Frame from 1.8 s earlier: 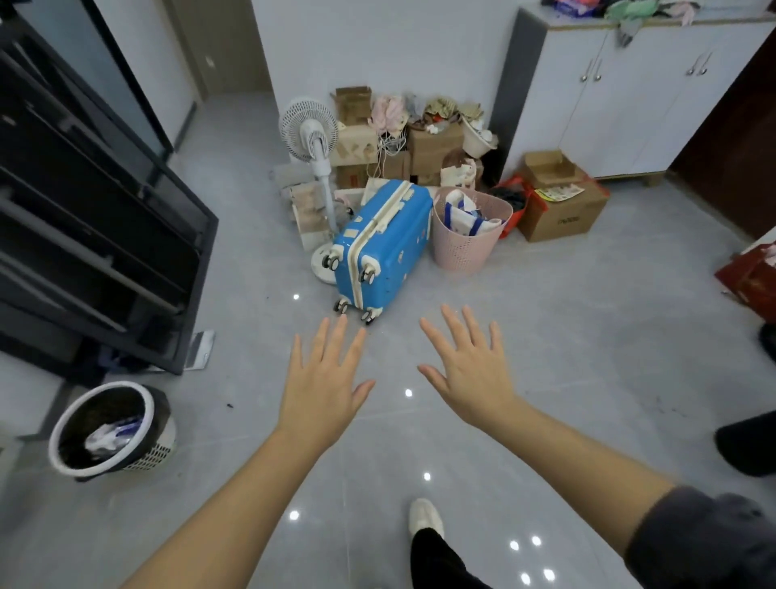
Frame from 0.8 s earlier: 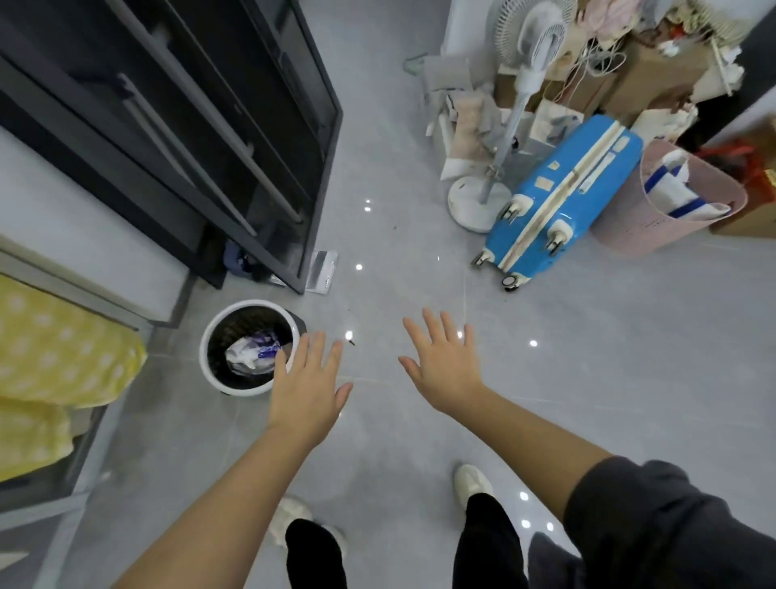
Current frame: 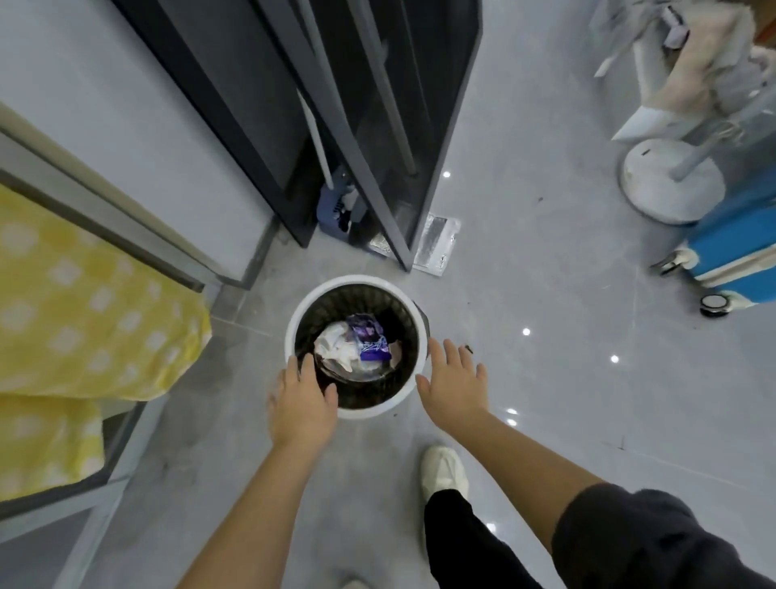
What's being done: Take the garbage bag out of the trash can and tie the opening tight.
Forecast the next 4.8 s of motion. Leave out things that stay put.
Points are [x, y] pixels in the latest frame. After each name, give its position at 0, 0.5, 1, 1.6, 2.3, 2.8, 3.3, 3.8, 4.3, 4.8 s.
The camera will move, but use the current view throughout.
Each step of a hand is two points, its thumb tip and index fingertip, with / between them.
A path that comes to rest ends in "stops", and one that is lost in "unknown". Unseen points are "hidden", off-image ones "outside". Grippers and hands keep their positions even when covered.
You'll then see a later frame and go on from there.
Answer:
white plastic trash can rim ring: [356, 346] [357, 349] [353, 346] [425, 346] [491, 386] [472, 379] stops
left hand: [331, 382]/[306, 352] [297, 364]/[294, 357] [292, 367]/[289, 349] [363, 348]/[362, 340] [441, 386]/[432, 374] [428, 380]/[430, 377] [432, 399]/[438, 388] [403, 391]/[409, 385] [375, 417]/[377, 411] [326, 398]/[324, 399]
right hand: [418, 372]/[432, 337] [421, 335]/[426, 336] [424, 335]/[427, 336] [493, 348]/[497, 345] [548, 405]/[548, 403] [512, 401]/[515, 401] [481, 386]/[490, 371] [424, 371]/[420, 376] [420, 373]/[411, 365] [419, 356]/[422, 358]

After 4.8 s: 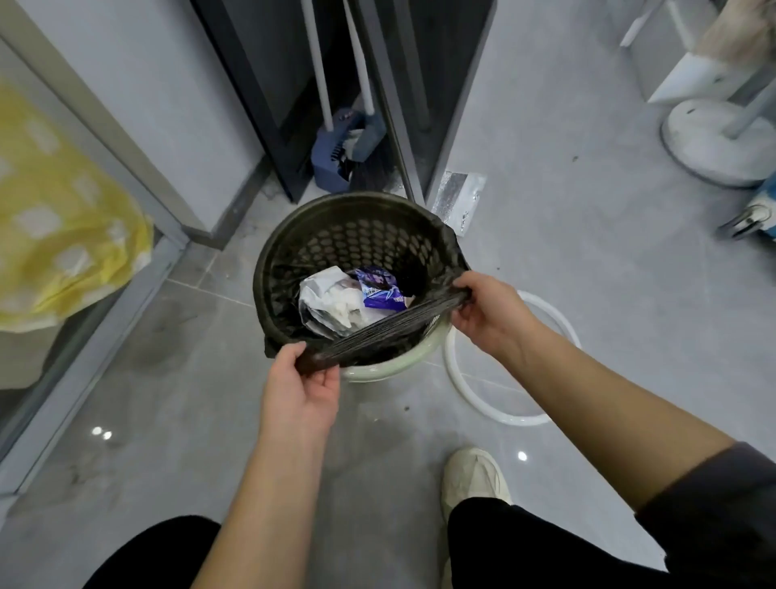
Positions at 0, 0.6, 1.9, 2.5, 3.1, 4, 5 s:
black garbage bag with trash: [360, 289] [356, 285] [350, 267] [361, 280] [362, 295] [352, 299] [352, 282]
left hand: [312, 341]/[308, 338] [246, 296]/[261, 276] [180, 166]/[198, 197] [267, 246]/[276, 235] [317, 259]/[319, 253] [346, 207]/[350, 209] [266, 293]/[264, 312]
right hand: [453, 287]/[459, 284] [461, 230]/[457, 224] [454, 163]/[448, 169] [460, 225]/[456, 229] [421, 254]/[416, 247] [316, 250]/[322, 248] [345, 166]/[375, 210]

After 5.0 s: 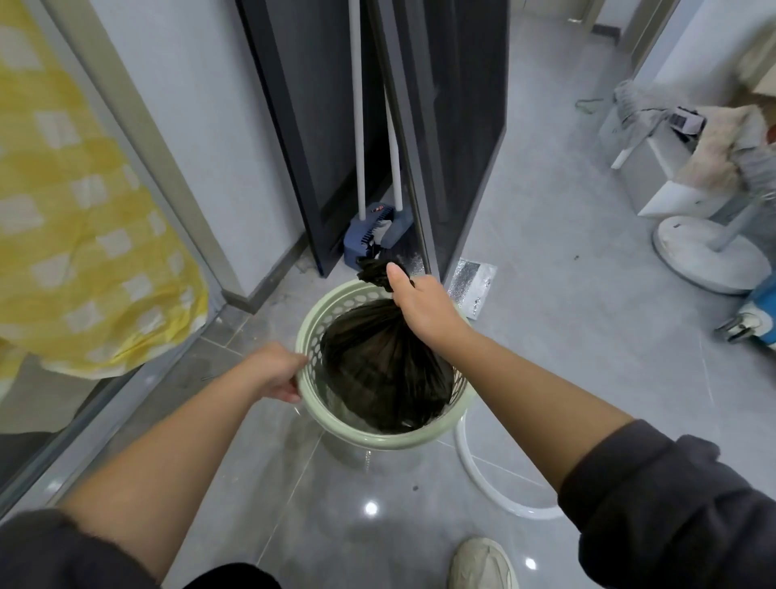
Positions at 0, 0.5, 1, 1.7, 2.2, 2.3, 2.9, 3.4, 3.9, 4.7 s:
white plastic trash can rim ring: [526, 447] [526, 447] [526, 447] [526, 447] [514, 443] [518, 437] [534, 403] [460, 351] [376, 350] [347, 359]
black garbage bag with trash: [386, 358] [423, 304] [630, 313] [571, 432] [572, 423] [579, 422] [634, 426] [583, 406] [516, 400] [477, 412]
left hand: [302, 360]/[299, 378] [332, 309]/[317, 307] [506, 300]/[519, 312] [485, 415]/[494, 426] [469, 434]/[451, 428] [472, 424]/[452, 418] [542, 360]/[520, 351] [436, 280]/[418, 281] [296, 311]/[302, 314] [265, 345]/[266, 362]
right hand: [390, 264]/[412, 301] [457, 134]/[478, 199] [694, 137]/[701, 198] [598, 358]/[600, 395] [604, 360]/[615, 396] [615, 357]/[627, 394] [679, 337]/[687, 381] [611, 309]/[606, 349] [529, 323]/[532, 358] [474, 335]/[488, 368]

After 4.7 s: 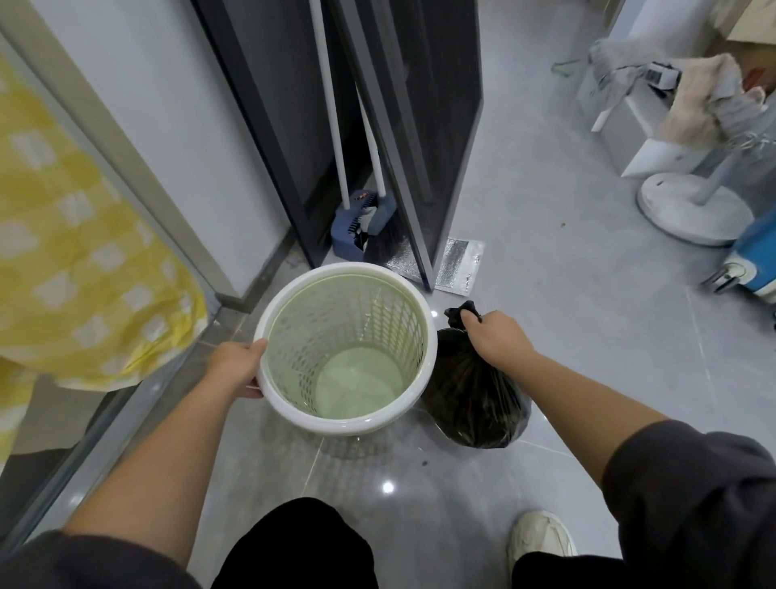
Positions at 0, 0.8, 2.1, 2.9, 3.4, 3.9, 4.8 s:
white plastic trash can rim ring: [346, 347] [331, 334] [337, 331] stops
black garbage bag with trash: [475, 385] [474, 387] [516, 411] [517, 406] [497, 426] [502, 434] [502, 448]
left hand: [264, 342]/[267, 358] [427, 339]/[425, 299] [493, 367]/[499, 362] [518, 357]/[527, 369] [489, 351]/[485, 364] [464, 367]/[481, 331] [462, 389]/[469, 393]
right hand: [466, 311]/[482, 342] [486, 320]/[505, 348] [499, 399]/[500, 389] [554, 351]/[541, 343] [487, 398]/[481, 404] [490, 394]/[504, 408] [490, 427]/[495, 433]

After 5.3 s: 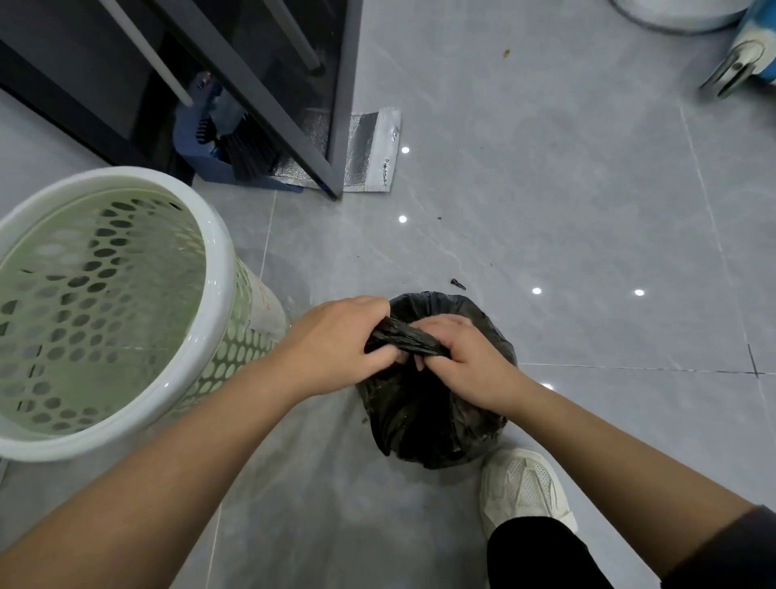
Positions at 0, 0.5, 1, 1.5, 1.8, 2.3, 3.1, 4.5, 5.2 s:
black garbage bag with trash: [435, 380] [445, 360] [437, 355] [422, 354] [436, 370] [405, 351] [434, 378] [416, 357] [407, 360]
left hand: [394, 344]/[373, 337] [392, 334]/[349, 349] [382, 323]/[378, 346] [391, 327]/[379, 337] [381, 312]/[360, 328] [378, 310]/[357, 328] [378, 305]/[360, 321] [356, 290]/[329, 305] [361, 296]/[342, 297]
right hand: [423, 356]/[414, 367] [409, 342]/[408, 344] [398, 338]/[419, 352] [385, 340]/[393, 335] [395, 322]/[398, 307] [389, 330]/[418, 317] [374, 339]/[393, 318] [395, 315]/[405, 319] [387, 327]/[407, 325]

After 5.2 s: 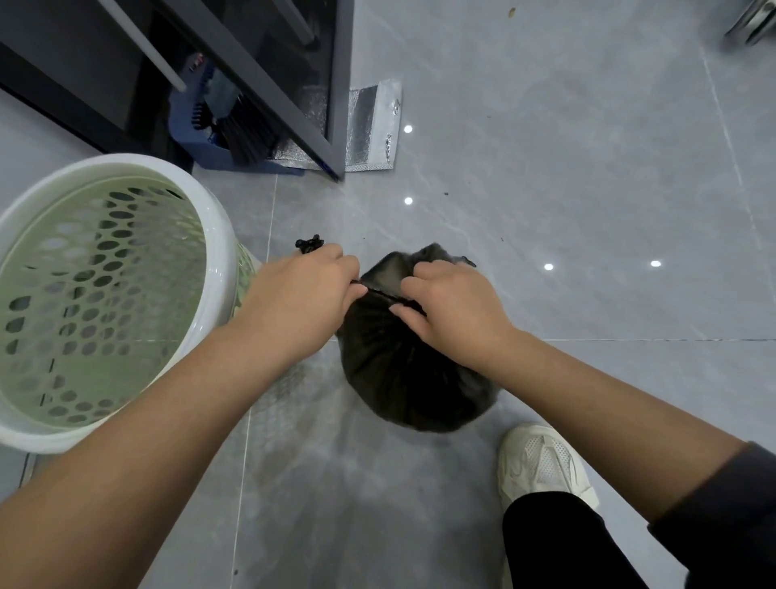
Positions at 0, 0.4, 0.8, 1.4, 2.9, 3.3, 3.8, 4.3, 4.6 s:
black garbage bag with trash: [418, 340] [418, 333] [421, 325] [422, 336] [406, 322] [408, 323] [412, 315] [410, 322] [409, 330]
left hand: [368, 276]/[348, 278] [363, 280]/[336, 292] [352, 280]/[328, 292] [346, 279]/[330, 292] [372, 346]/[348, 363] [410, 361]/[394, 374] [380, 336]/[366, 355] [321, 283]/[323, 323] [332, 269]/[332, 313]
right hand: [396, 307]/[417, 305] [403, 292]/[407, 287] [384, 319]/[403, 315] [391, 300]/[400, 305] [403, 290]/[405, 295] [400, 294]/[397, 297] [406, 282]/[405, 287] [401, 287]/[415, 291] [389, 273]/[407, 273]

